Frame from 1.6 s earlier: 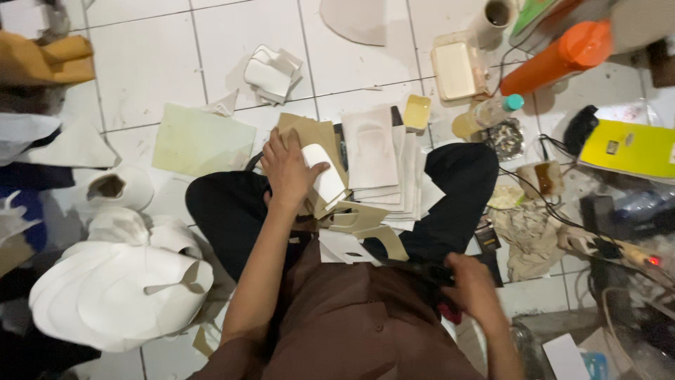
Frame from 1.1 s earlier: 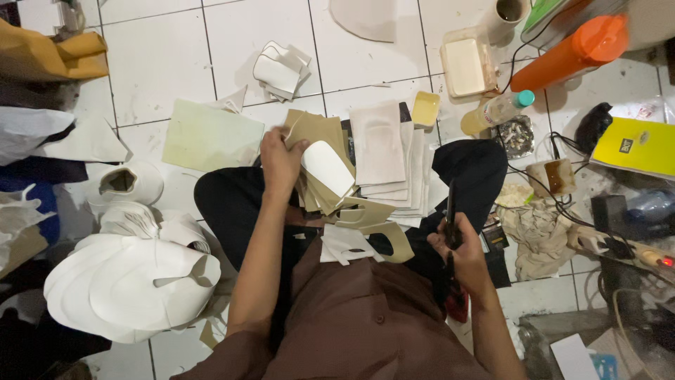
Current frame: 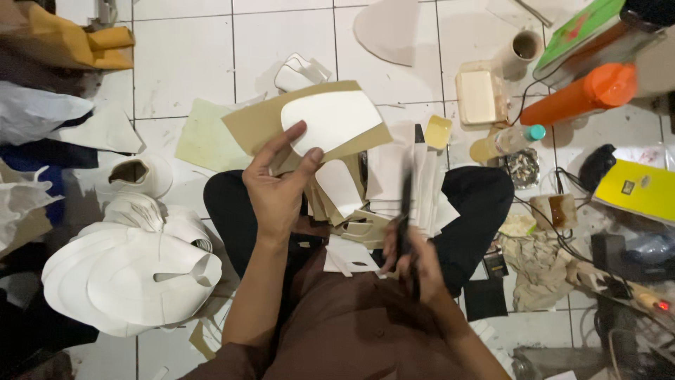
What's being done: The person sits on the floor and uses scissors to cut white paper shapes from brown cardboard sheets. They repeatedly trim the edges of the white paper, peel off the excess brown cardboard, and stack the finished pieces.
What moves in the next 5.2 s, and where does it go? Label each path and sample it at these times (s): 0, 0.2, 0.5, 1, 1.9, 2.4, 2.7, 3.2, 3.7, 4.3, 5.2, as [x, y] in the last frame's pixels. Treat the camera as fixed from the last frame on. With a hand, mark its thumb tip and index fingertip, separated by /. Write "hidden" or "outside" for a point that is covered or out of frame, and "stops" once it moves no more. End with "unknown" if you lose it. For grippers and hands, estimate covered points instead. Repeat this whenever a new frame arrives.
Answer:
black scissors: [405, 227] [387, 244] [386, 242] [387, 237] [461, 189] [390, 257] [393, 266] [397, 264] [400, 246] [396, 246] [393, 241]
white paper shape on brown cardboard: [325, 120] [344, 129] [347, 136] [349, 138] [356, 206] [323, 178] [329, 189] [330, 190] [334, 179] [348, 207] [350, 212]
left hand: [321, 151]/[299, 127] [332, 161]/[316, 136] [337, 171]/[322, 146] [338, 170]/[321, 146] [355, 204]/[358, 197] [324, 197]/[340, 136] [328, 207]/[354, 144] [330, 210]/[355, 146] [339, 177]/[333, 148] [360, 210]/[361, 182] [350, 192]/[345, 181]
right hand: [401, 258]/[387, 229] [391, 279]/[372, 255] [382, 267]/[382, 261] [387, 278]/[386, 260] [382, 215]/[413, 202] [394, 289]/[383, 269] [404, 302]/[399, 284] [404, 304]/[411, 285] [407, 286]/[397, 270] [407, 283]/[386, 260] [403, 283]/[360, 242]

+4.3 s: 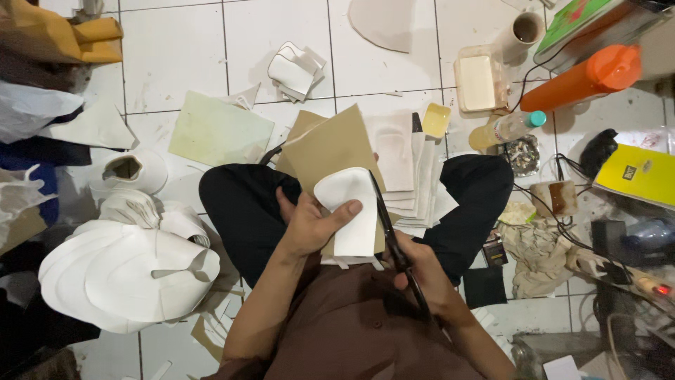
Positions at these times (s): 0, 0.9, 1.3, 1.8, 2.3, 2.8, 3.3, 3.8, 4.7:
black scissors: [393, 241] [390, 237] [391, 239] [396, 250] [405, 237] [399, 242] [400, 255] [408, 269] [437, 251]
white paper shape on brown cardboard: [345, 201] [347, 206] [344, 216] [333, 222] [348, 193] [348, 214] [333, 220] [315, 226] [332, 217]
left hand: [357, 204]/[357, 176] [346, 185]/[341, 175] [356, 196]/[354, 185] [361, 211]/[357, 207] [353, 185]/[341, 182] [359, 201]/[351, 203] [352, 220]/[337, 197] [342, 234]/[323, 196] [336, 216]/[344, 178]
right hand: [405, 278]/[384, 254] [400, 279]/[357, 237] [409, 286]/[385, 268] [409, 293]/[405, 279] [421, 284]/[399, 275] [423, 293]/[386, 272] [436, 303]/[398, 289] [425, 306]/[416, 295] [433, 287]/[445, 275]

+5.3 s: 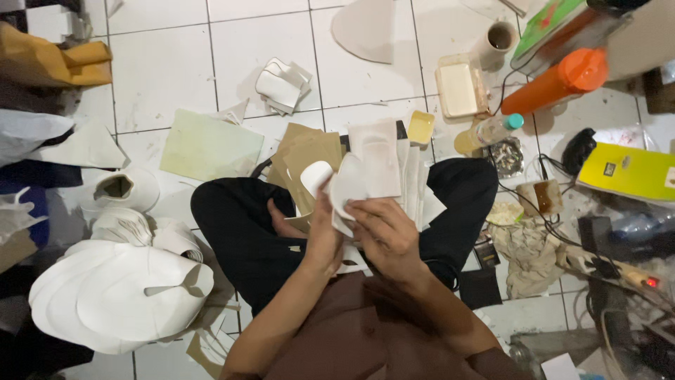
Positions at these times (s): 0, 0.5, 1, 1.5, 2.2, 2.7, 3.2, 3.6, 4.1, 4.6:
white paper shape on brown cardboard: [348, 192] [343, 211] [339, 211] [332, 206] [331, 216] [317, 191] [322, 192] [322, 192] [327, 194] [327, 201]
left hand: [339, 194]/[348, 166] [321, 212]/[335, 206] [339, 223]/[344, 203] [324, 205]/[329, 197] [326, 216]/[336, 225] [315, 182]/[320, 173] [312, 180]/[319, 165] [330, 182]/[318, 190] [343, 191]/[333, 185] [328, 187]/[325, 186]
right hand: [348, 219]/[345, 208] [374, 188]/[367, 185] [354, 196]/[360, 206] [350, 178]/[357, 193] [331, 171]/[336, 183] [345, 177]/[351, 160] [346, 179]/[344, 179] [357, 188]/[355, 187] [350, 174]/[348, 180] [338, 191]/[345, 186]

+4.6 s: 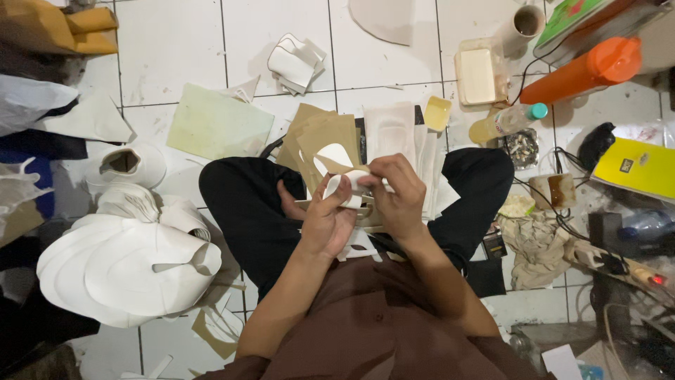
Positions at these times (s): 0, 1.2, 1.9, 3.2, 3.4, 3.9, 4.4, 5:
white paper shape on brown cardboard: [346, 186] [343, 176] [350, 179] [354, 187] [353, 189] [358, 195] [355, 172] [384, 202]
left hand: [348, 171]/[345, 170] [349, 170]/[343, 158] [356, 181]/[351, 169] [358, 180]/[353, 172] [354, 177]/[354, 176] [347, 177]/[348, 173] [330, 158]/[333, 154] [369, 189]/[362, 172]
right hand: [359, 176]/[365, 171] [364, 166]/[368, 164] [366, 170]/[378, 161] [362, 179]/[369, 167] [361, 181]/[369, 173] [361, 188]/[369, 178] [369, 191]/[400, 163] [367, 215]/[372, 207]

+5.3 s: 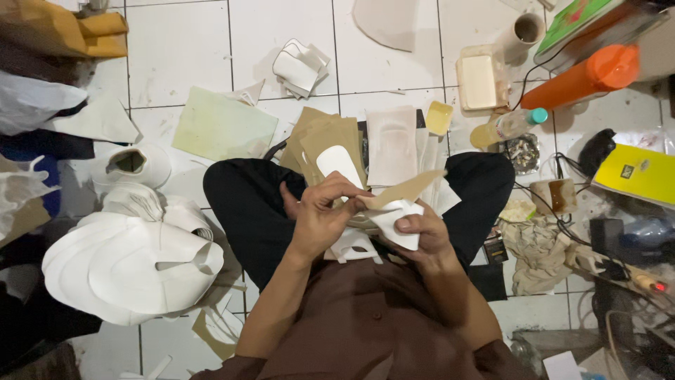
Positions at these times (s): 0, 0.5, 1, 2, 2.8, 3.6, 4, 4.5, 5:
white paper shape on brown cardboard: [399, 216] [410, 224] [370, 222] [371, 185] [362, 176] [359, 186] [359, 181] [354, 172] [355, 157]
left hand: [371, 199]/[369, 197] [377, 220]/[382, 204] [375, 215]/[376, 208] [362, 179]/[353, 158] [354, 164]/[348, 161] [348, 166]/[349, 165] [355, 168]/[354, 163] [363, 176]/[352, 163] [358, 173]/[346, 153]
right hand: [396, 225]/[386, 200] [396, 245]/[386, 213] [364, 223]/[368, 195] [392, 161]/[395, 163] [364, 167]/[372, 155] [379, 164]/[377, 172] [375, 156]/[372, 164] [364, 162]/[369, 142] [358, 162]/[376, 132]

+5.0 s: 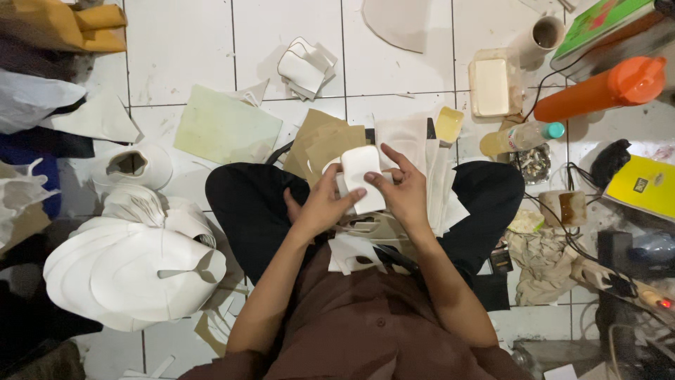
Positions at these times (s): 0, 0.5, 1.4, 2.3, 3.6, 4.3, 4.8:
black scissors: [397, 256] [397, 256] [429, 282] [409, 270] [473, 240] [418, 289] [405, 293]
white paper shape on brown cardboard: [363, 179] [320, 68] stops
white paper shape on brown cardboard: [335, 169] [335, 169] [334, 155] [385, 160] [342, 239] [342, 207] [351, 215]
left hand: [363, 191]/[351, 168] [317, 94]/[281, 78] [297, 145]/[299, 132] [342, 193]/[341, 159] [327, 225]/[320, 215] [321, 222]/[339, 150] [326, 230]/[352, 157]
right hand: [364, 179]/[383, 147] [425, 192]/[428, 185] [446, 301]/[447, 283] [407, 307]/[397, 275] [408, 290]/[419, 246] [409, 306]/[390, 261] [404, 318]/[404, 299]

